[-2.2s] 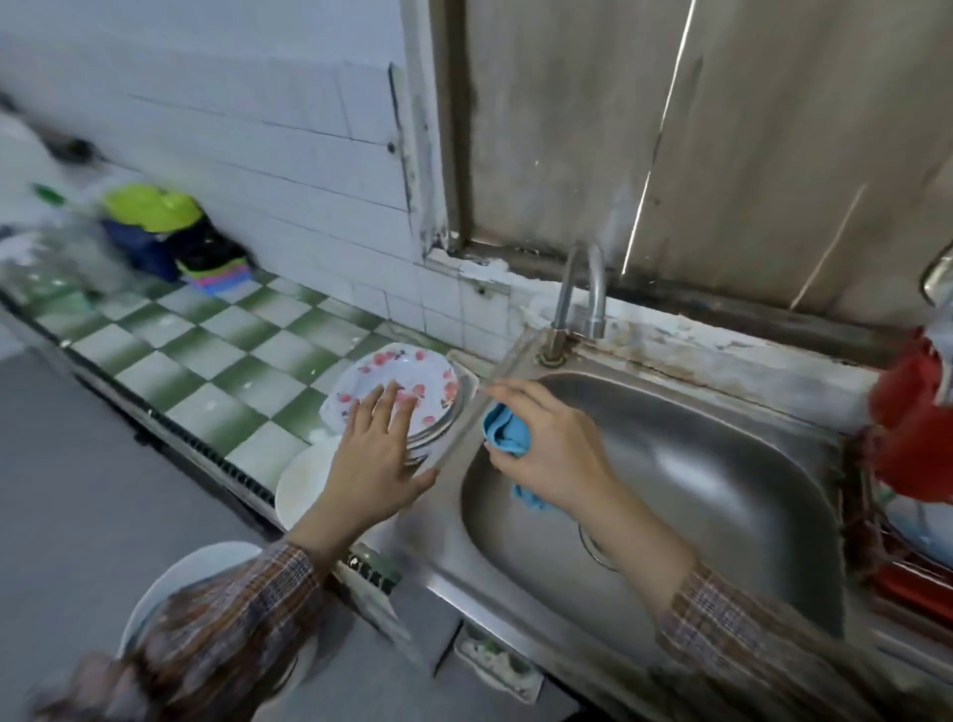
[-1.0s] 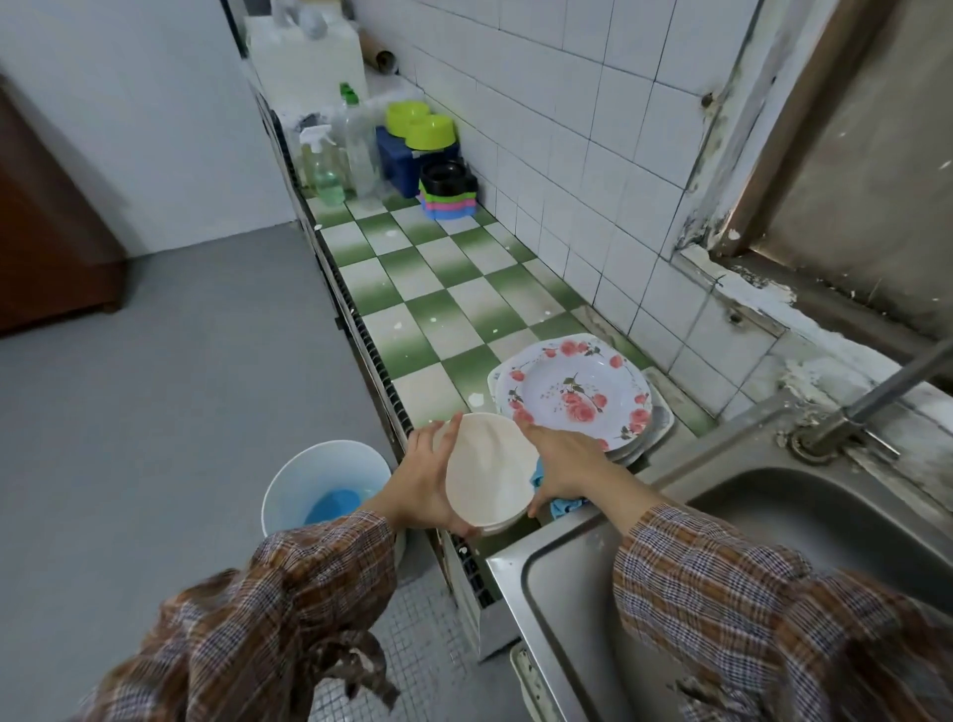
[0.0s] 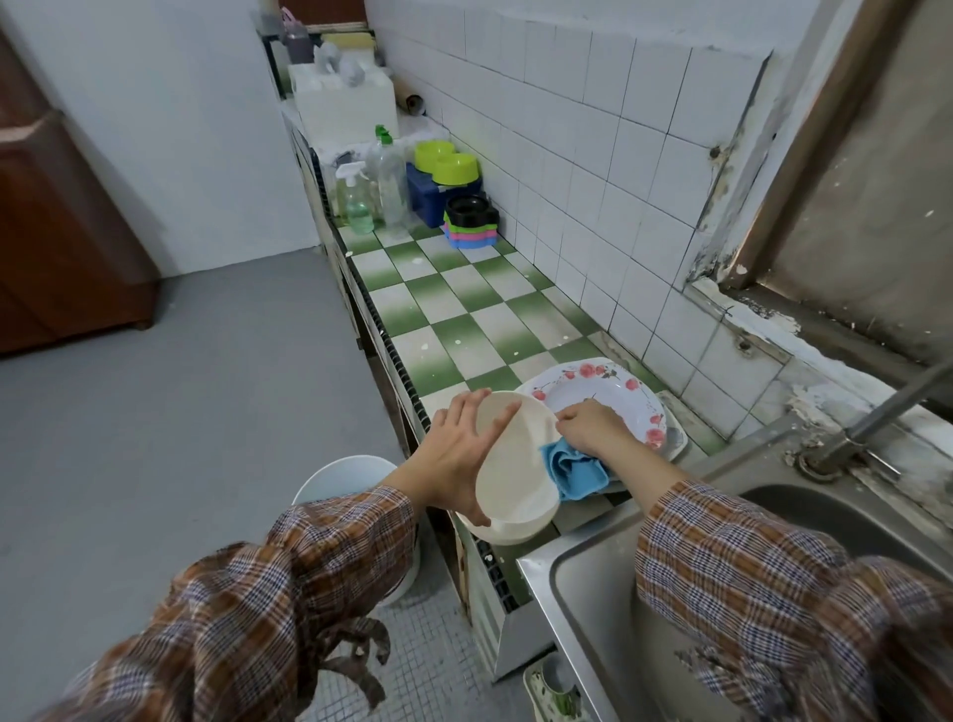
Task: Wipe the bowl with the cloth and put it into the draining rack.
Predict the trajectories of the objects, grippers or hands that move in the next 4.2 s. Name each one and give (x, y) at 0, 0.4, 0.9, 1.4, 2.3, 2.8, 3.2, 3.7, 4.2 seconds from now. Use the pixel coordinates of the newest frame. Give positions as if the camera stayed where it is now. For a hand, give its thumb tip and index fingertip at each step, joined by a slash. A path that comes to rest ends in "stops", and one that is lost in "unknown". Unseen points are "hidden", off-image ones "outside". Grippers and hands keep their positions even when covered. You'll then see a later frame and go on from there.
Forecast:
blue cloth: (573, 469) (575, 466) (571, 474) (579, 480) (596, 443) (664, 466) (838, 606) outside outside
white bowl: (506, 451) (504, 439) (516, 419) (506, 408) (535, 362) (866, 497) outside hidden hidden
left hand: (496, 521)/(512, 395) (486, 493)/(498, 383) (469, 472)/(484, 379) (444, 451)/(479, 377) (517, 380)/(523, 316) (655, 371)/(675, 308) (900, 429)/(942, 371) outside outside
right hand: (563, 425)/(551, 433) (560, 405)/(557, 406) (574, 411)/(573, 410) (557, 428)/(566, 365) (572, 381)/(641, 286) (612, 477)/(578, 436) (855, 614)/(747, 538) outside outside

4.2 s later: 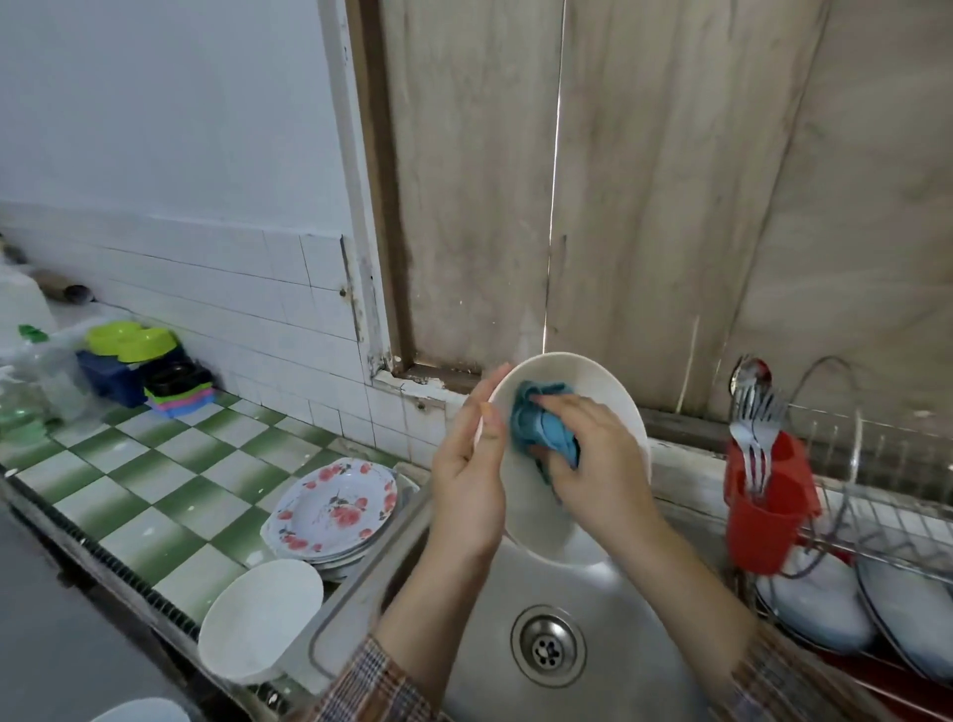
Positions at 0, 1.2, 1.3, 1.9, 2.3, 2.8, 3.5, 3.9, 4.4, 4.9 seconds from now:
blue cloth: (541, 424) (495, 447) (502, 457) (491, 447) (480, 468) (483, 544) (507, 463) (464, 514) (484, 475) (473, 474)
white bowl: (566, 456) (549, 479) (539, 497) (483, 512) (530, 483) (504, 474) (477, 491) (447, 485) (451, 528) (446, 502)
left hand: (502, 397)/(518, 371) (467, 412)/(502, 393) (468, 421)/(499, 402) (449, 397)/(483, 390) (441, 418)/(471, 396) (410, 411)/(442, 387) (403, 408)/(435, 393) (372, 397)/(407, 386) (441, 477)/(444, 411) (439, 459)/(444, 434)
right hand: (544, 450)/(530, 398) (470, 447)/(490, 423) (484, 432)/(514, 412) (509, 455)/(482, 461) (466, 427)/(472, 395) (451, 539)/(423, 519) (531, 471)/(499, 491) (470, 517)/(442, 509) (485, 524)/(445, 486) (445, 482)/(438, 441)

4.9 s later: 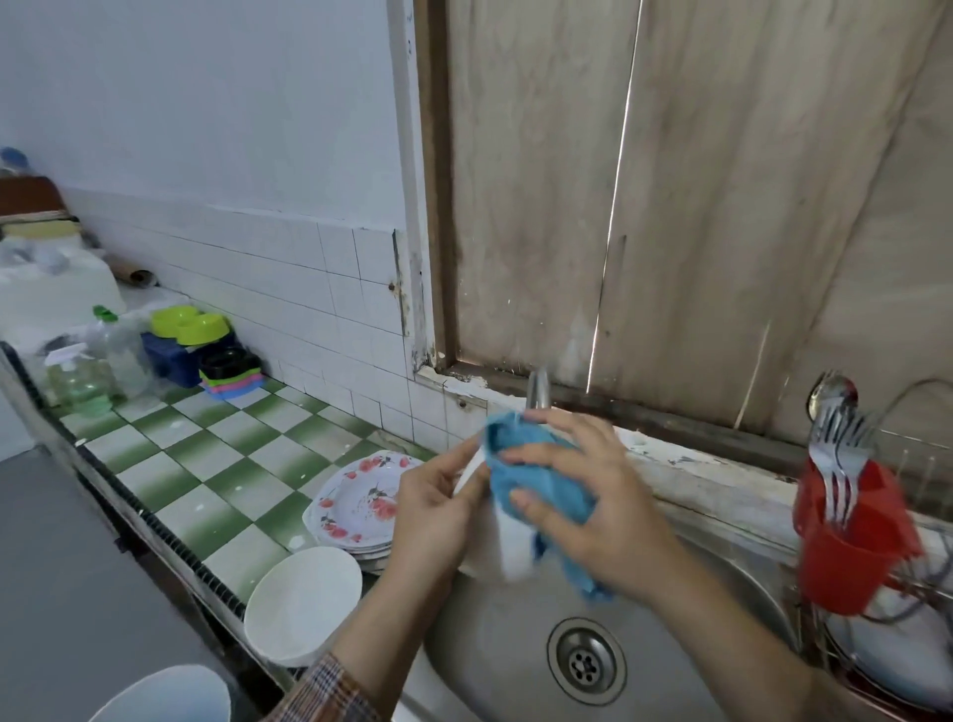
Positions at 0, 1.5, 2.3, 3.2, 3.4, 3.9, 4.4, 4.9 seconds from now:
blue cloth: (539, 484) (575, 494) (633, 491) (614, 444) (560, 437) (512, 432) (589, 526) (576, 439)
white bowl: (503, 509) (494, 437) (555, 409) (539, 472) (525, 481) (506, 494) (538, 408) (530, 502)
left hand: (498, 464)/(503, 438) (415, 417)/(424, 385) (470, 405)/(481, 384) (493, 429)/(495, 408) (497, 426)/(509, 408) (473, 442)/(488, 411) (437, 391)/(444, 357) (516, 434)/(545, 415)
right hand: (510, 490)/(502, 447) (566, 463)/(559, 428) (654, 449)/(662, 410) (593, 387)/(579, 384) (546, 392)/(535, 377) (499, 425)/(486, 393) (631, 418)/(589, 417) (554, 414)/(544, 377)

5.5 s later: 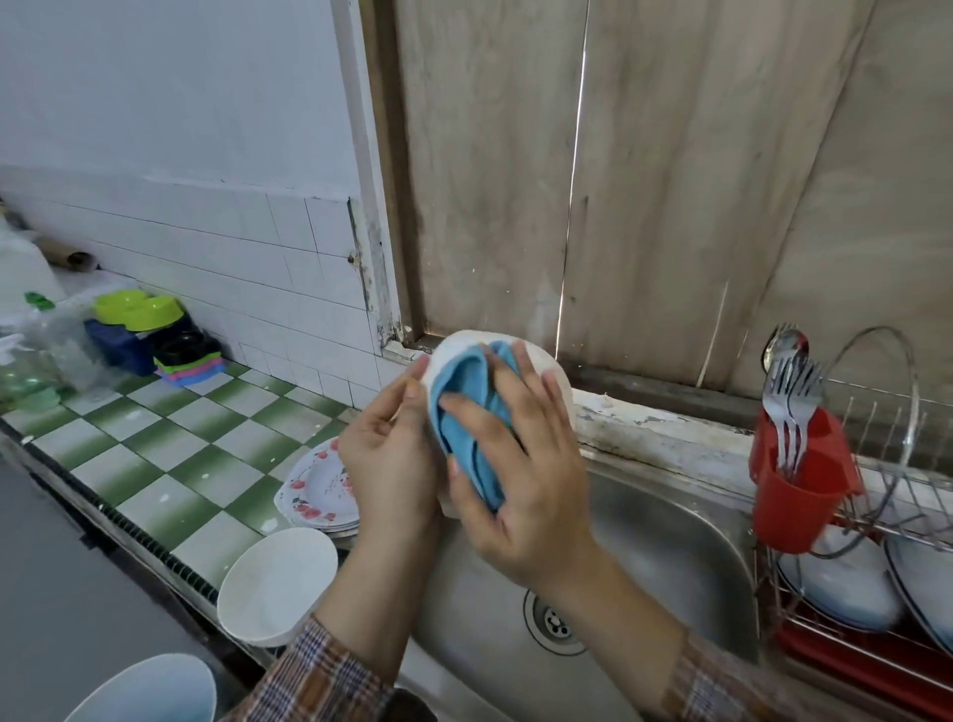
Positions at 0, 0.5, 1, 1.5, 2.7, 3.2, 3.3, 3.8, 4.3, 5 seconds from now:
blue cloth: (474, 417) (595, 421) (551, 422) (451, 434) (435, 460) (445, 460) (449, 386) (511, 445) (815, 526) outside
white bowl: (499, 417) (489, 427) (470, 454) (499, 424) (400, 416) (412, 426) (431, 426) (462, 433) (649, 444) outside
left hand: (420, 384)/(432, 361) (391, 384)/(404, 372) (492, 467)/(396, 384) (530, 521)/(432, 358) (430, 512)/(352, 382) (438, 527)/(367, 396) (451, 529)/(383, 385) (482, 499)/(413, 371) (625, 414)/(566, 385) outside
right hand: (453, 448)/(448, 388) (574, 365)/(572, 386) (546, 364)/(527, 402) (430, 426)/(398, 413) (450, 461)/(404, 470) (462, 462)/(424, 459) (466, 407)/(435, 385) (523, 436)/(490, 432) (720, 566)/(763, 383) outside

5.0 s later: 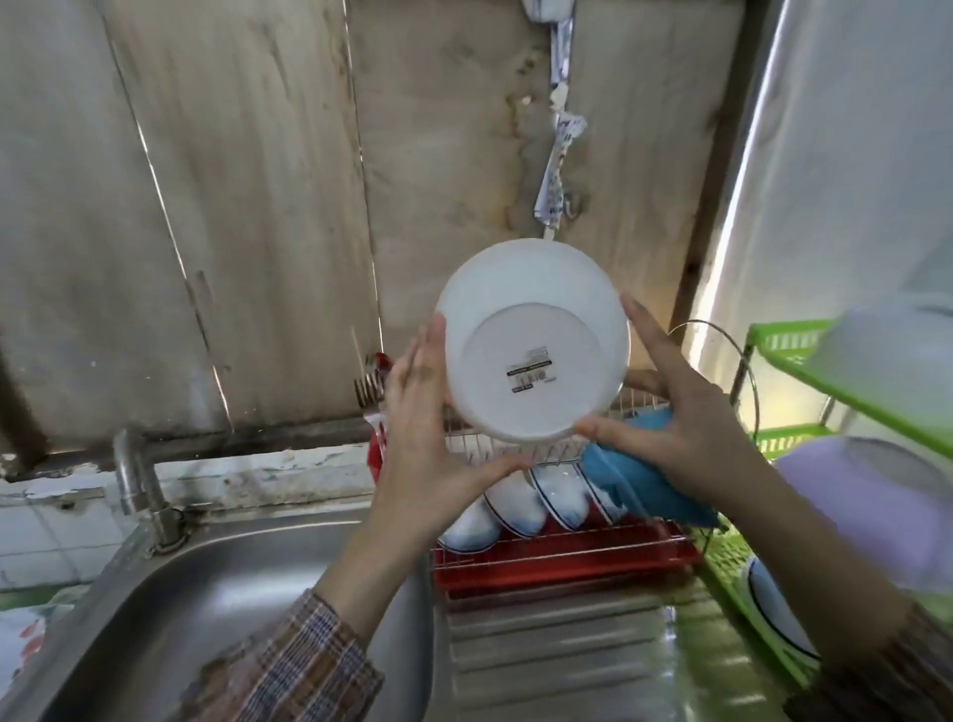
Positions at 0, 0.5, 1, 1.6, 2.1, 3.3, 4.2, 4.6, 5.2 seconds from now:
blue cloth: (643, 476) outside outside outside outside (139, 688) outside outside outside
white bowl: (532, 339) (829, 291) outside outside outside hidden hidden hidden hidden
left hand: (542, 454)/(434, 308) (822, 395)/(702, 251) outside/(884, 221) outside/(865, 290) outside/(839, 296) outside outside outside outside
right hand: (573, 438)/(617, 290) (854, 407)/outside outside outside outside (96, 658)/(96, 646) outside outside outside

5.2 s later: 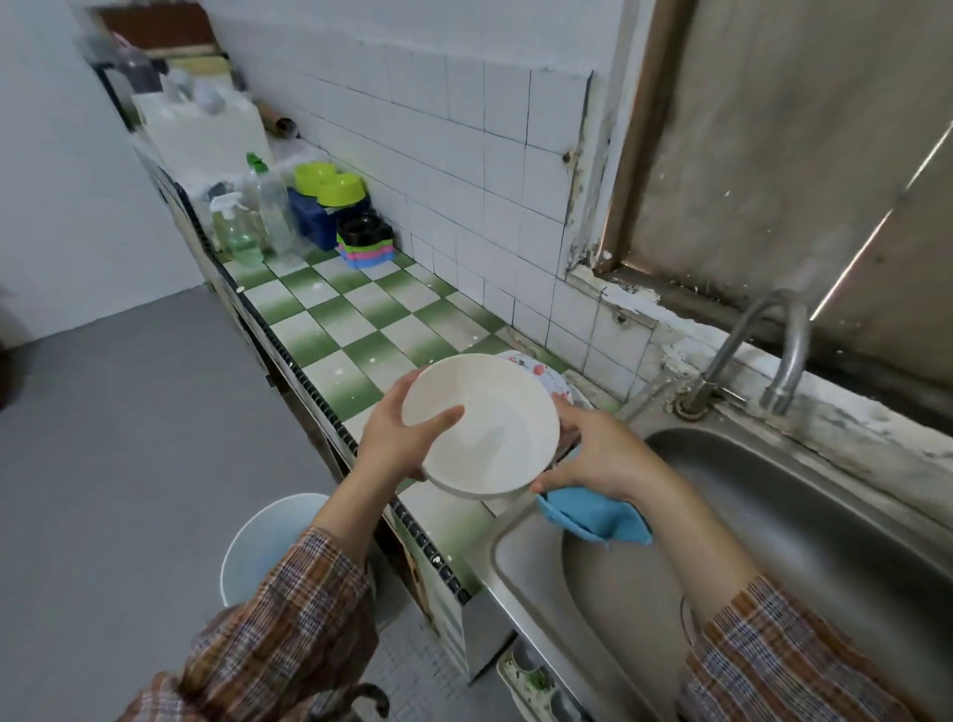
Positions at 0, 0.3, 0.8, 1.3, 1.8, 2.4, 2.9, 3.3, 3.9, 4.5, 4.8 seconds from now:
blue cloth: (593, 515) (733, 564) (942, 661) outside outside outside outside outside (880, 632) (932, 581) outside
white bowl: (479, 424) (605, 461) (816, 543) (840, 622) (829, 644) (854, 601) (878, 602) (910, 606) outside outside hidden
left hand: (454, 406)/(424, 367) (569, 434)/(539, 381) (773, 524)/(742, 429) (760, 671)/(768, 501) (735, 666)/(768, 538) (713, 598)/(805, 540) (738, 612)/(839, 521) (833, 517)/(841, 456) outside outside outside
right hand: (534, 491)/(532, 410) (665, 540)/(655, 425) (846, 622)/(857, 469) (861, 678)/(904, 551) (854, 687)/(935, 603) (868, 701)/(948, 615) (871, 655)/outside (873, 656)/outside (880, 503)/(843, 485) outside/(889, 515) outside

